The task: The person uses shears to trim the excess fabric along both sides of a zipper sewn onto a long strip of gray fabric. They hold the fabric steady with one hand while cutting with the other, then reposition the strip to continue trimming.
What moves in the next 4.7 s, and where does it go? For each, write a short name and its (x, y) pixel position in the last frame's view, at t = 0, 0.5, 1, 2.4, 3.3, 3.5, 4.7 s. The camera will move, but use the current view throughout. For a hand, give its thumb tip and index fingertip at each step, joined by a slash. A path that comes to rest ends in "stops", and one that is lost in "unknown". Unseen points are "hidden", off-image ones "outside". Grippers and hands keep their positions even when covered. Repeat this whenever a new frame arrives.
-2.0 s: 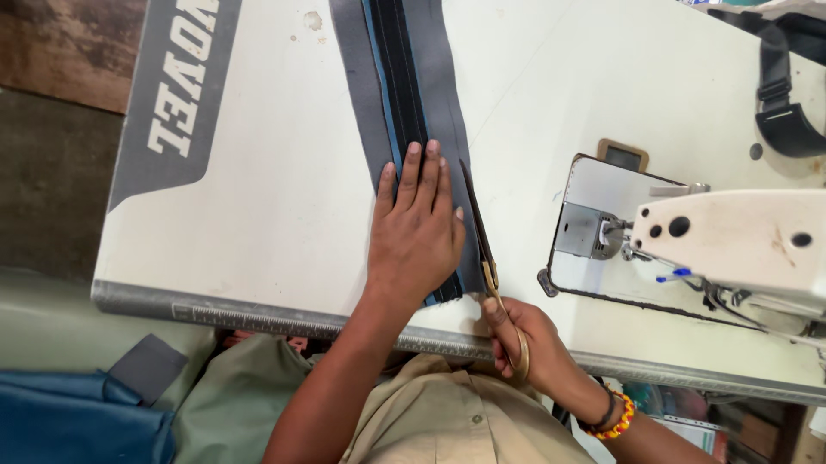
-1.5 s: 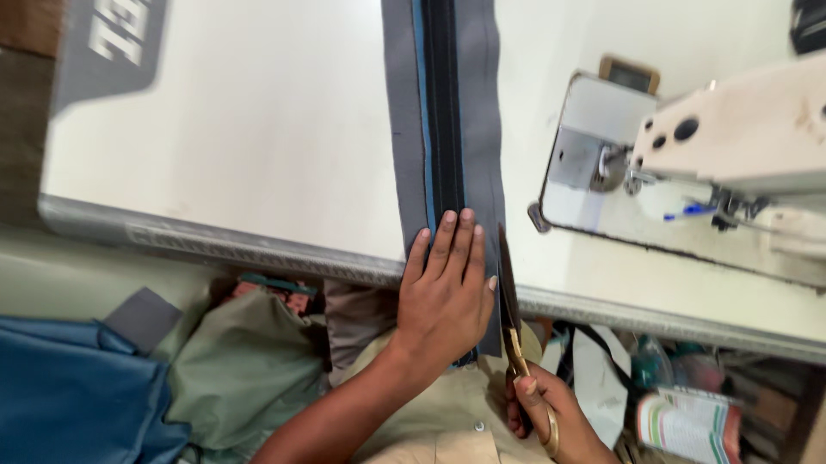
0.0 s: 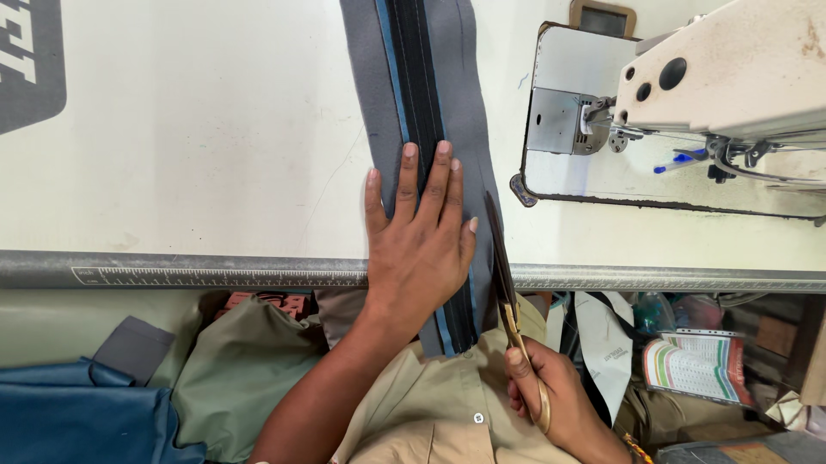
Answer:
brass-handled shears: (507, 307) (509, 301) (506, 268) (497, 240) (486, 245) (488, 244) (489, 221)
gray fabric strip with zipper: (423, 152) (425, 147) (425, 133) (423, 125) (436, 119) (434, 114) (435, 112)
left hand: (468, 217)/(453, 166) (468, 215)/(453, 163) (470, 216)/(454, 164) (465, 222)/(454, 169) (469, 237)/(465, 185) stops
right hand: (510, 350)/(513, 381) (508, 345)/(513, 376) (509, 314)/(509, 346) (500, 279)/(496, 316) (490, 279)/(480, 313) (489, 277)/(485, 315) (494, 253)/(481, 292)

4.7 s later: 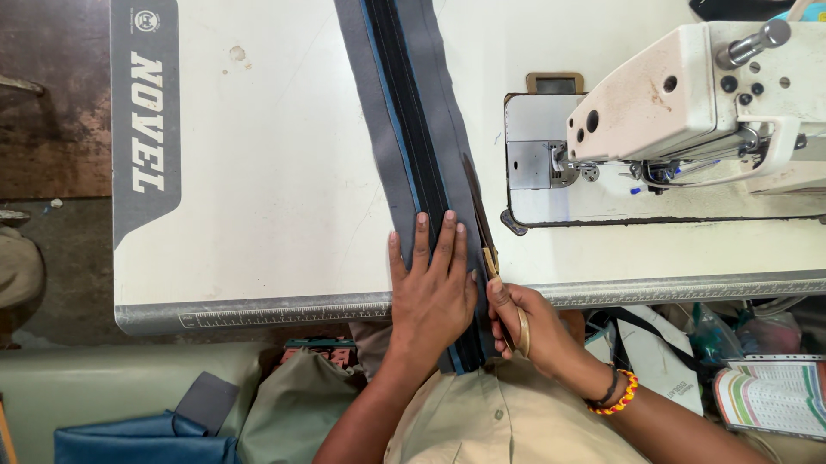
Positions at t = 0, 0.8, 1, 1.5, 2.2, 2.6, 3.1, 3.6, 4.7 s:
brass-handled shears: (489, 255) (488, 246) (484, 234) (484, 230) (477, 206) (481, 236) (494, 273) (507, 304) (504, 298)
gray fabric strip with zipper: (423, 174) (425, 172) (426, 171) (424, 168) (424, 170) (418, 180) (427, 181) (443, 206) (443, 221)
right hand: (495, 282)/(495, 322) (495, 268)/(493, 310) (492, 254)/(490, 297) (490, 249)/(489, 292) (481, 224)/(487, 269) (493, 258)/(488, 301) (509, 299)/(498, 336) (524, 332)/(512, 370) (514, 326)/(506, 362)

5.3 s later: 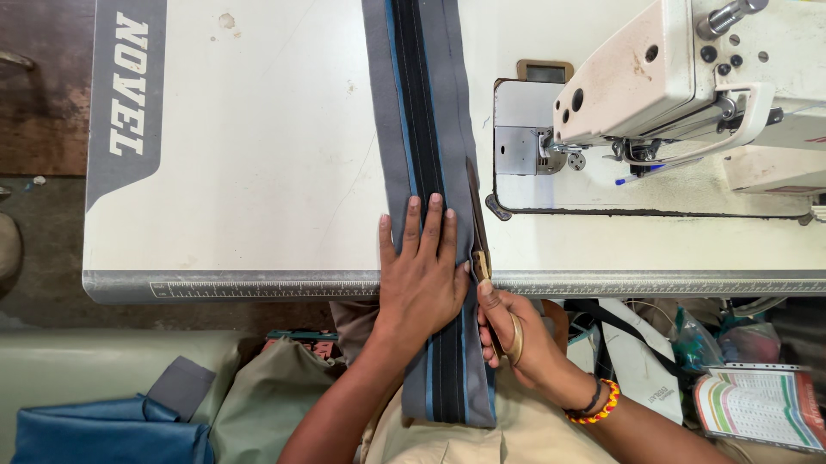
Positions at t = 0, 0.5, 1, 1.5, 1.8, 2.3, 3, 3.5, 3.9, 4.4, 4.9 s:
brass-handled shears: (481, 260) (480, 236) (475, 227) (475, 227) (475, 222) (475, 220) (473, 219) (475, 231) (474, 235) (474, 211) (473, 207)
right hand: (488, 285)/(483, 324) (488, 257)/(478, 300) (480, 249)/(476, 291) (486, 248)/(475, 292) (485, 241)/(474, 286) (480, 240)/(476, 284) (482, 237)/(477, 283) (486, 251)/(475, 296) (479, 255)/(473, 297) (482, 225)/(475, 271) (480, 219)/(473, 268)

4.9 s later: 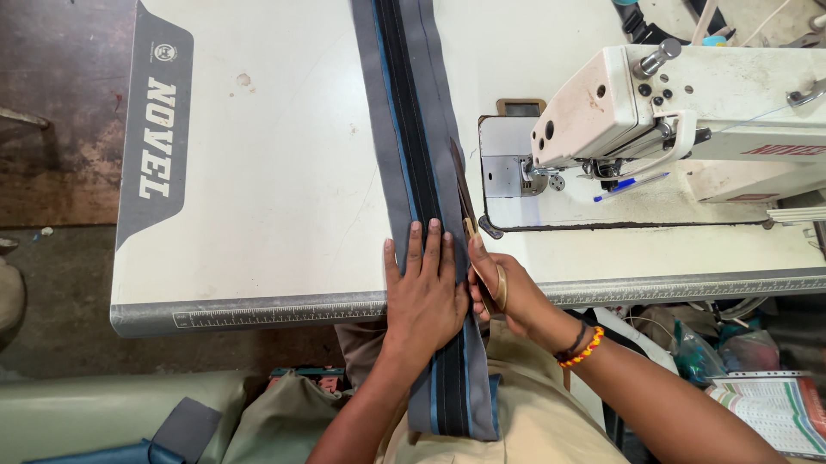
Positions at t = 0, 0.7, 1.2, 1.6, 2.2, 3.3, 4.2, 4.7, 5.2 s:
brass-handled shears: (470, 228) (469, 229) (469, 231) (468, 231) (462, 203) (509, 248) (440, 184) hidden hidden
left hand: (461, 282)/(445, 234) (462, 282)/(445, 234) (461, 282)/(444, 235) (462, 282)/(444, 234) (461, 282)/(445, 233) (461, 302)/(447, 256) unknown
right hand: (478, 238)/(474, 284) (478, 242)/(478, 286) (476, 242)/(477, 286) (471, 243)/(476, 284) (470, 206)/(468, 252) (498, 284)/(517, 293) (504, 352)/(511, 330) outside outside

